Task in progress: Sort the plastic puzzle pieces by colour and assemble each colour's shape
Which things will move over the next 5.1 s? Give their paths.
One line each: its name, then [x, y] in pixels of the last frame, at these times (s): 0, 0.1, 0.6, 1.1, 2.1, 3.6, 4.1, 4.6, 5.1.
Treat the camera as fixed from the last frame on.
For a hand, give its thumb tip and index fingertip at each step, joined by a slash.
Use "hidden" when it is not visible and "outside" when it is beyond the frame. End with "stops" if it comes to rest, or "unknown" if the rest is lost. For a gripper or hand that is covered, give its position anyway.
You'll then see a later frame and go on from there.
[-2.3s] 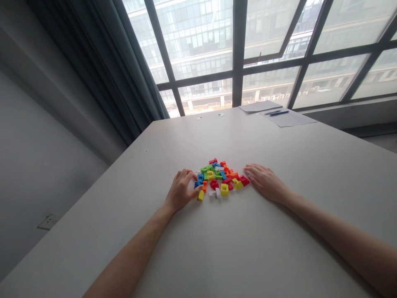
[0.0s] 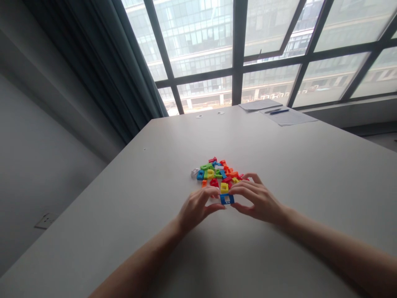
blue plastic puzzle piece: [227, 199] [230, 193] [267, 155] [270, 158] stops
blue plastic puzzle piece: [200, 175] [200, 175] [200, 175] [201, 177] [198, 178] [225, 199] [254, 159] [253, 165] [254, 164]
left hand: [223, 209]/[219, 196] [219, 203]/[216, 194] [202, 183]/[206, 176] [200, 183]/[205, 175] [199, 182]/[197, 180] [223, 209]/[225, 196] [217, 198]/[220, 193] [215, 197]/[219, 196] [222, 176]/[221, 172]
right hand: [234, 203]/[229, 195] [237, 196]/[232, 189] [268, 157]/[271, 153] [272, 161]/[273, 155] [274, 159]/[272, 153] [229, 204]/[226, 197] [256, 160]/[257, 160] [257, 165]/[257, 164] [261, 160]/[259, 160]

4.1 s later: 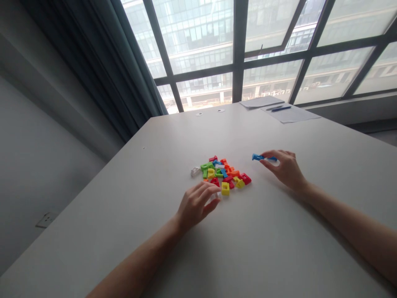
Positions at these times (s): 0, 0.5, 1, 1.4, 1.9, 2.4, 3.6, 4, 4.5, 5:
blue plastic puzzle piece: [224, 173] [224, 173] [224, 173] [225, 173] [232, 164] [246, 171] [263, 157] stops
left hand: [218, 199]/[222, 193] [217, 197]/[221, 196] [224, 175]/[223, 171] [226, 178]/[223, 173] [235, 170]/[231, 163] [249, 175]/[244, 169] [217, 167]/[221, 159] [216, 166]/[221, 162] stops
right hand: [259, 159]/[260, 158] [260, 164]/[260, 162] [265, 158]/[262, 158] [264, 158]/[261, 159] [263, 160]/[259, 161] [250, 173]/[248, 172] [266, 157]/[267, 159] stops

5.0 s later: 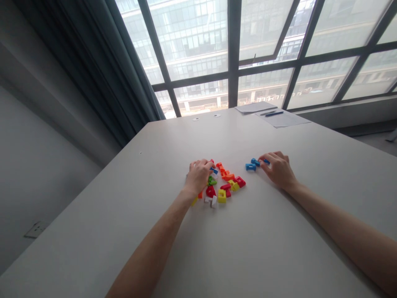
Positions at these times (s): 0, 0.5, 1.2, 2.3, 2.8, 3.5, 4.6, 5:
blue plastic puzzle piece: [265, 161] [265, 161] hidden hidden hidden [266, 159] [268, 170] [267, 172]
blue plastic puzzle piece: [214, 171] [234, 167] [242, 166] [243, 172] stops
left hand: [211, 170]/[215, 169] [230, 167]/[234, 166] [239, 178]/[239, 167] [238, 186]/[238, 176] [241, 190]/[242, 179] [246, 195]/[249, 184] stops
right hand: [260, 161]/[259, 163] [247, 176]/[245, 171] [248, 170]/[250, 168] [248, 172]/[249, 170] [252, 170]/[252, 170] [268, 160]/[267, 157] [273, 171]/[269, 167] [266, 166]/[261, 164]

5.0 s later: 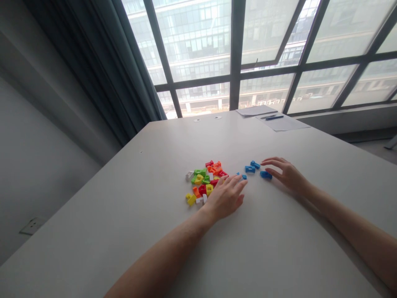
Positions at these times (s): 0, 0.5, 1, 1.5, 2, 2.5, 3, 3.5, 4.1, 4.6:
blue plastic puzzle piece: [250, 169] [253, 175] [255, 174] [258, 173] [255, 174] [258, 175] stops
right hand: [265, 169]/[260, 166] [257, 176]/[258, 177] [260, 175]/[257, 173] [267, 176]/[265, 171] [261, 184]/[258, 176] [262, 183]/[257, 173] [263, 186]/[257, 174] [263, 186]/[257, 175] [255, 166]/[253, 166] [264, 167]/[264, 166]

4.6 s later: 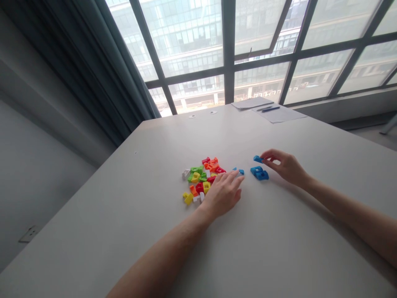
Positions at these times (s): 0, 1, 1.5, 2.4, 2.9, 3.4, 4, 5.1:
blue plastic puzzle piece: [262, 175] [262, 175] [262, 175] [263, 176] [261, 181] [261, 184] stops
blue plastic puzzle piece: [256, 171] [256, 171] [256, 171] [258, 172] [256, 177] stops
blue plastic puzzle piece: [258, 159] [255, 167] [255, 166] [254, 168] [252, 174] stops
blue plastic puzzle piece: [239, 171] [239, 171] [239, 171] [239, 171] [240, 171] [243, 173] [248, 173] [247, 172]
left hand: [240, 190]/[245, 179] [240, 190]/[245, 181] [240, 190]/[245, 180] [237, 188]/[241, 178] [232, 186]/[240, 171] [236, 185]/[241, 171] [234, 188]/[247, 172] [244, 191]/[247, 176]
right hand: [261, 161]/[261, 159] [260, 165]/[257, 166] [260, 164]/[258, 166] [259, 182]/[250, 165] [258, 189]/[249, 169] [258, 191]/[251, 174] [257, 192]/[248, 172] [258, 173]/[255, 173]

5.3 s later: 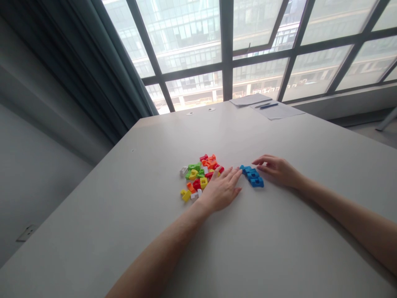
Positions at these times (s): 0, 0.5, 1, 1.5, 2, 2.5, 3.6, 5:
blue plastic puzzle piece: [257, 182] [256, 182] [256, 181] [256, 181] [256, 180] [261, 174] [265, 172] [264, 172]
blue plastic puzzle piece: [253, 176] [253, 176] [253, 176] [252, 176] [252, 175] [257, 170] [261, 167] [260, 168]
blue plastic puzzle piece: [249, 171] [249, 172] [249, 171] [248, 172] [248, 171] [253, 167] [257, 164] [256, 165]
blue plastic puzzle piece: [244, 169] [243, 169] [244, 169] [243, 169] [243, 168] [249, 165] [252, 162] [252, 162]
left hand: [241, 188]/[243, 172] [243, 191]/[250, 182] [244, 192]/[246, 176] [243, 192]/[249, 181] [239, 187]/[238, 185] [237, 186]/[239, 183] [231, 212]/[240, 199] [231, 212]/[240, 201]
right hand: [257, 167]/[253, 166] [262, 184]/[251, 167] [262, 183]/[251, 168] [261, 184]/[250, 165] [254, 187]/[243, 165] [259, 182]/[248, 162] [274, 163]/[268, 159] [265, 178]/[250, 158]

